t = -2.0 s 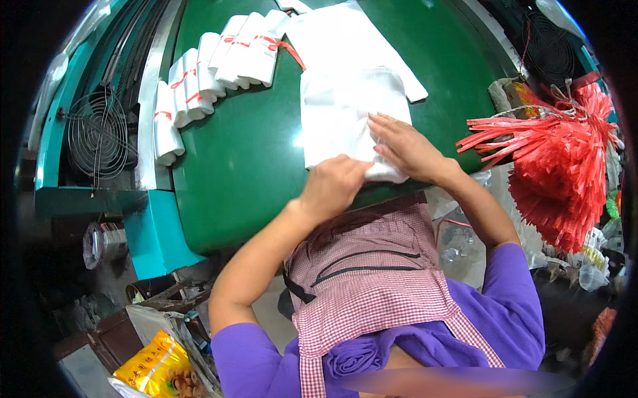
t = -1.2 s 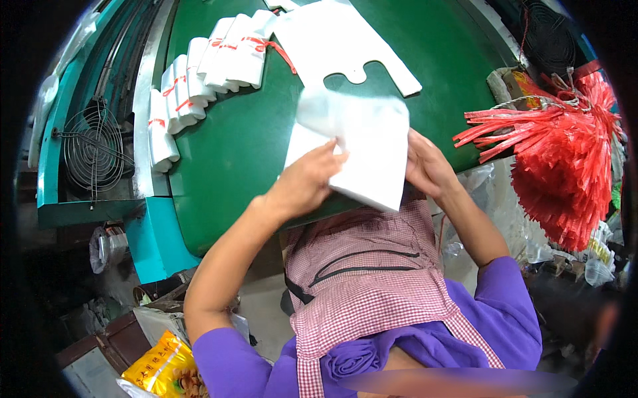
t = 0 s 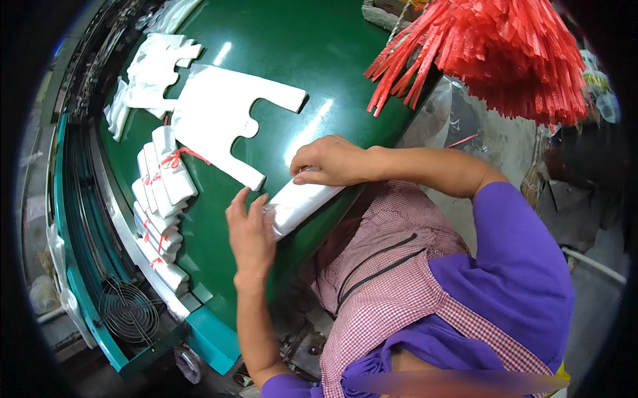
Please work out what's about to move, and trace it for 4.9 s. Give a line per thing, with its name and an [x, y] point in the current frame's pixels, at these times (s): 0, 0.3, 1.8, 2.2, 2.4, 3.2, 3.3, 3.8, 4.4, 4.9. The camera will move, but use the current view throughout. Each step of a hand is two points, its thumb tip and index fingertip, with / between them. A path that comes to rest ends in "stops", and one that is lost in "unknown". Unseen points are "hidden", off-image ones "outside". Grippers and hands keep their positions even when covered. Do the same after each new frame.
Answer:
stack of white plastic bags: [304, 197] [302, 206] [296, 214] [284, 223] [295, 233] [173, 156] stops
stack of white plastic bags: [221, 111] [221, 111] [221, 111] [221, 111] [221, 111] [221, 111] [221, 111] [262, 177] [270, 181] [276, 188]
red plastic tie strip: hidden hidden [254, 214] [300, 240] [281, 230] [166, 155] [166, 149] stops
left hand: [274, 210]/[265, 198] [294, 213]/[286, 195] [279, 211]/[281, 213] [312, 236]/[302, 237] [251, 215]/[248, 219] [209, 222]/[207, 221] [207, 223]/[206, 222] [314, 272]/[300, 239] [288, 216]/[287, 205] [314, 246]/[315, 228]
right hand: [303, 185]/[301, 175] [374, 131]/[369, 116] [307, 249]/[308, 241] [293, 222]/[287, 221] [314, 247]/[313, 238] [168, 159]/[164, 139] [180, 143]/[176, 129] [332, 223]/[296, 197] [353, 201]/[336, 201] [317, 209]/[302, 199]

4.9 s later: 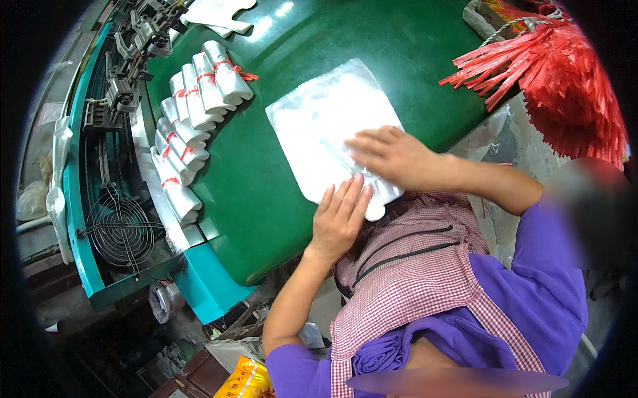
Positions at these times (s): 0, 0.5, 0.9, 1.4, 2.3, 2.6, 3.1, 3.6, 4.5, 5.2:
stack of white plastic bags: [337, 134] [324, 121] [331, 116] [348, 170] [346, 140] [358, 132] [355, 143] [312, 142] [324, 144] [314, 119]
red plastic tie strip: hidden hidden hidden hidden hidden hidden hidden [472, 27] [298, 93] [295, 95]
left hand: [357, 205]/[366, 186] [344, 173]/[339, 150] [331, 166]/[333, 148] [326, 194]/[335, 178] [328, 156]/[321, 145] [343, 145]/[333, 126] [357, 172]/[347, 151] [308, 151]/[313, 136] [321, 134]/[320, 116] [307, 119]/[307, 108]
right hand: [373, 168]/[362, 154] [366, 175]/[346, 134] [404, 164]/[384, 162] [393, 165]/[367, 167] [371, 135]/[375, 125] [359, 111]/[352, 103] [484, 12]/[477, 9] [491, 4]/outside [320, 97]/[323, 123] [335, 130]/[321, 121]

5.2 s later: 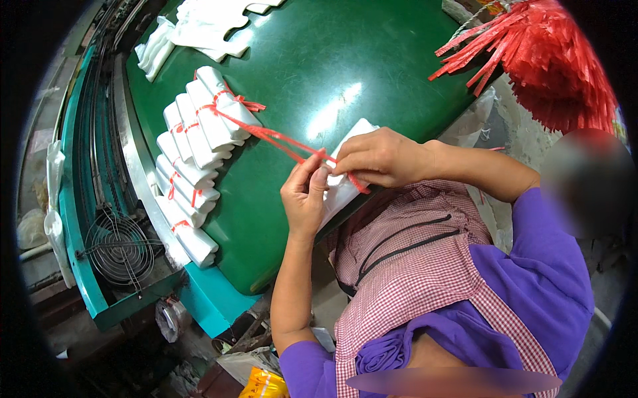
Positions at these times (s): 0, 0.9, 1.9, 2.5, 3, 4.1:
stack of white plastic bags: [339, 179] [331, 174] [220, 93] [222, 87] [232, 87] [232, 87]
stack of white plastic bags: [214, 16] [214, 16] [214, 16] [224, 31] [293, 68] [348, 91]
red plastic tie strip: [321, 156] [341, 193] [219, 90] [222, 88] [230, 82] [230, 82]
left hand: [325, 167]/[322, 152] [359, 196]/[351, 196] [265, 112]/[256, 96] [262, 118]/[254, 101] [326, 173]/[312, 137] [330, 152]/[329, 149]
right hand: [354, 181]/[342, 173] [344, 178]/[337, 177] [243, 112]/[224, 93] [249, 31]/[256, 21] [347, 135]/[352, 113] [425, 145]/[411, 143]

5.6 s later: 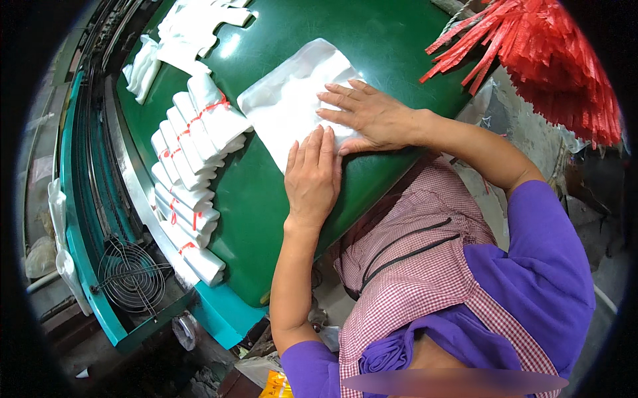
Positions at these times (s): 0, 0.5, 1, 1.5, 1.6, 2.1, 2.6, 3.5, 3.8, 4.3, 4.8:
left hand: [334, 153]/[328, 130] [333, 160]/[330, 127] [330, 154]/[329, 127] [326, 149]/[328, 126] stops
right hand: [340, 151]/[322, 110] [363, 166]/[341, 134] [358, 154]/[341, 126] [369, 154]/[367, 146] [369, 157]/[369, 150] stops

